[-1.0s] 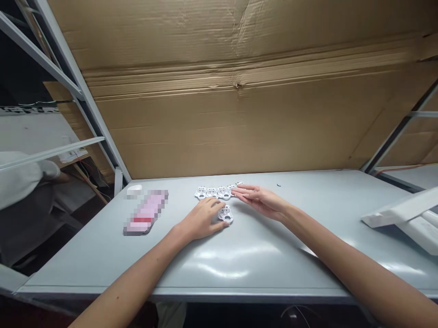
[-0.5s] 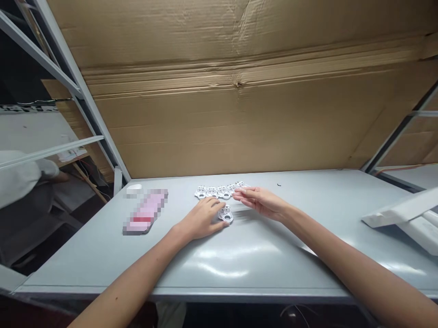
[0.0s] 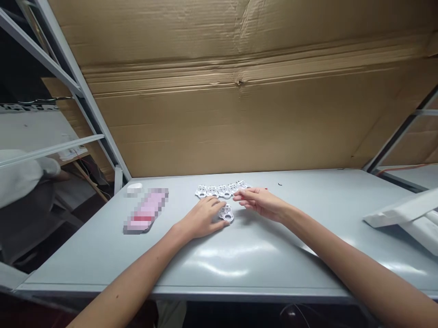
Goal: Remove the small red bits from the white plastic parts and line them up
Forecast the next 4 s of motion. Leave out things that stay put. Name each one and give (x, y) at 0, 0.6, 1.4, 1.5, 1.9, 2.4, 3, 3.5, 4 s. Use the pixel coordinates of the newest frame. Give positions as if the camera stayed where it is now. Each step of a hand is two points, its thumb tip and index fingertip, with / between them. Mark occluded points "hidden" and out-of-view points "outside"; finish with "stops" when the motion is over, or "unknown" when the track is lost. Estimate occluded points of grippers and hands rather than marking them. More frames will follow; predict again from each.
right hand: (236, 193)/(236, 197) (237, 196)/(233, 195) (236, 197)/(233, 195) (236, 197)/(233, 195) (236, 198)/(239, 206) (232, 205)/(228, 207) (233, 209)/(227, 213) (233, 207)/(231, 210) (232, 208)/(229, 213)

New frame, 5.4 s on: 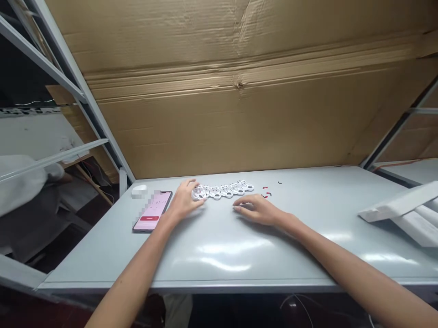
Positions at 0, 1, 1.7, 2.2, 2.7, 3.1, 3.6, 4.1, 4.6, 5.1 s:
white plastic part: (205, 192) (205, 192) (205, 192) (205, 196) (206, 200) (223, 211) (224, 211) (230, 211) stops
left hand: (206, 200)/(202, 187) (198, 198)/(198, 185) (203, 199)/(201, 181) (209, 198)/(212, 195) (208, 206)/(210, 196) (228, 219)/(227, 200) (225, 217)/(223, 203) (231, 219)/(230, 206) stops
right hand: (238, 209)/(232, 211) (261, 195)/(260, 199) (253, 188)/(251, 190) (237, 193)/(237, 200) (241, 195)/(238, 196) (239, 195)/(238, 197) (241, 190)/(239, 193) (242, 189)/(236, 193) (239, 197)/(237, 199) (235, 206)/(231, 208)

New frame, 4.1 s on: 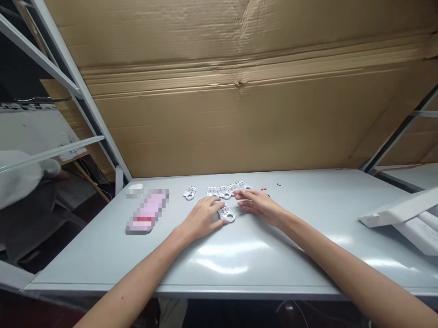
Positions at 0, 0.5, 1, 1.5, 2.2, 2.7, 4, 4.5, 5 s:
white plastic part: (227, 213) (225, 212) (228, 213) (228, 213) (218, 213) (201, 202) (201, 193) stops
left hand: (227, 221)/(227, 207) (226, 218)/(224, 207) (226, 219)/(226, 206) (225, 220)/(225, 206) (224, 223)/(219, 214) (204, 210)/(201, 199) (210, 208)/(206, 191) (209, 208)/(206, 193) (208, 207)/(207, 195)
right hand: (239, 191)/(234, 195) (236, 198)/(234, 201) (232, 208)/(228, 210) (232, 212)/(225, 218) (230, 214)/(219, 213) (229, 221)/(222, 221) (228, 221)/(222, 221) (253, 196)/(253, 197) (266, 198)/(265, 202)

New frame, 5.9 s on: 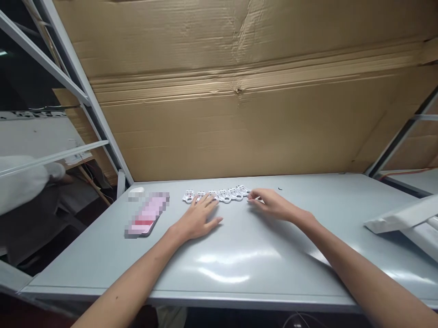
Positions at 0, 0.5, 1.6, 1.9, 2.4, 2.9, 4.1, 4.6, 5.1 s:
white plastic part: (213, 195) (217, 207) (228, 213) (233, 211) (233, 211) (233, 213) (230, 215) (211, 207) (211, 199)
small red plastic bit: (250, 196) hidden (245, 191) (247, 194) (241, 195) (235, 203) hidden hidden hidden
left hand: (221, 219)/(220, 204) (220, 214)/(224, 209) (232, 218)/(232, 210) (235, 216)/(236, 205) (235, 222)/(232, 204) (236, 224)/(234, 205) (232, 226)/(232, 208) (216, 215)/(213, 206) (215, 206)/(213, 197)
right hand: (250, 201)/(252, 205) (236, 200)/(233, 196) (245, 189)/(245, 189) (245, 191)/(245, 190) (240, 194)/(239, 200) (235, 203)/(233, 207) (236, 217)/(229, 219) stops

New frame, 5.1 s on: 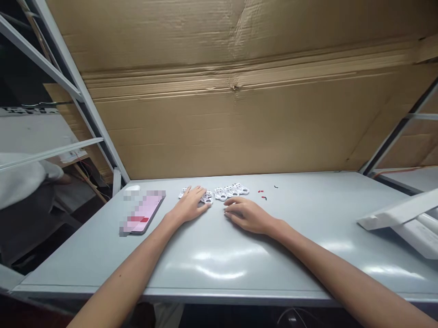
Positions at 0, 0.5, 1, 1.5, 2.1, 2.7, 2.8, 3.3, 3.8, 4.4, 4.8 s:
white plastic part: (221, 193) (221, 193) (221, 193) (221, 193) (221, 193) (221, 193) (221, 193) (221, 193) (221, 193) (223, 202) (225, 208)
small red plastic bit: hidden hidden hidden hidden hidden hidden hidden hidden (256, 185) (235, 192) (235, 194)
left hand: (210, 204)/(210, 196) (209, 201)/(208, 192) (211, 202)/(209, 189) (207, 197)/(206, 186) (188, 195)/(191, 195) (210, 200)/(212, 195) (216, 206)/(219, 201) (219, 210)/(220, 200) (228, 218)/(230, 204) (232, 222)/(234, 217) (223, 212)/(226, 205)
right hand: (228, 215)/(223, 217) (228, 215)/(223, 217) (230, 211)/(224, 211) (250, 192)/(246, 191) (258, 193)/(255, 190) (266, 194)/(261, 197) (267, 194)/(260, 197) (266, 194)/(262, 196) (259, 187)/(255, 190) (236, 190)/(235, 195) (233, 194)/(232, 197)

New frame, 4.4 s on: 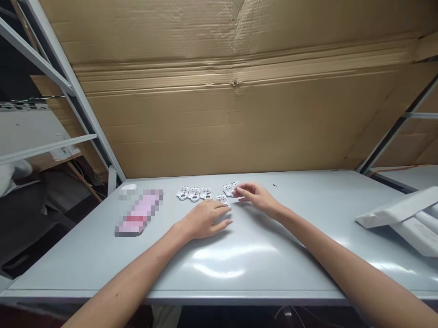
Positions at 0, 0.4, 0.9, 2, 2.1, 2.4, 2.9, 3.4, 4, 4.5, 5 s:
white plastic part: (222, 200) (224, 207) (226, 208) (227, 210) (227, 210) (226, 211) (226, 210) (226, 210) (226, 208) (219, 197) (218, 194)
left hand: (231, 221)/(234, 216) (222, 211)/(225, 203) (221, 212)/(224, 207) (223, 217)/(222, 208) (223, 217)/(222, 208) (220, 215)/(221, 206) (224, 218)/(225, 219) (227, 221)/(225, 221) (230, 231)/(234, 220) (227, 228)/(227, 205) (224, 218)/(226, 200)
right hand: (236, 189)/(234, 194) (233, 192)/(231, 196) (233, 196)/(231, 195) (229, 207)/(225, 212) (229, 208)/(226, 214) (233, 208)/(226, 210) (234, 212)/(227, 217) (232, 209)/(226, 213) (236, 206)/(230, 211) (234, 206)/(227, 202) (233, 207)/(225, 198)

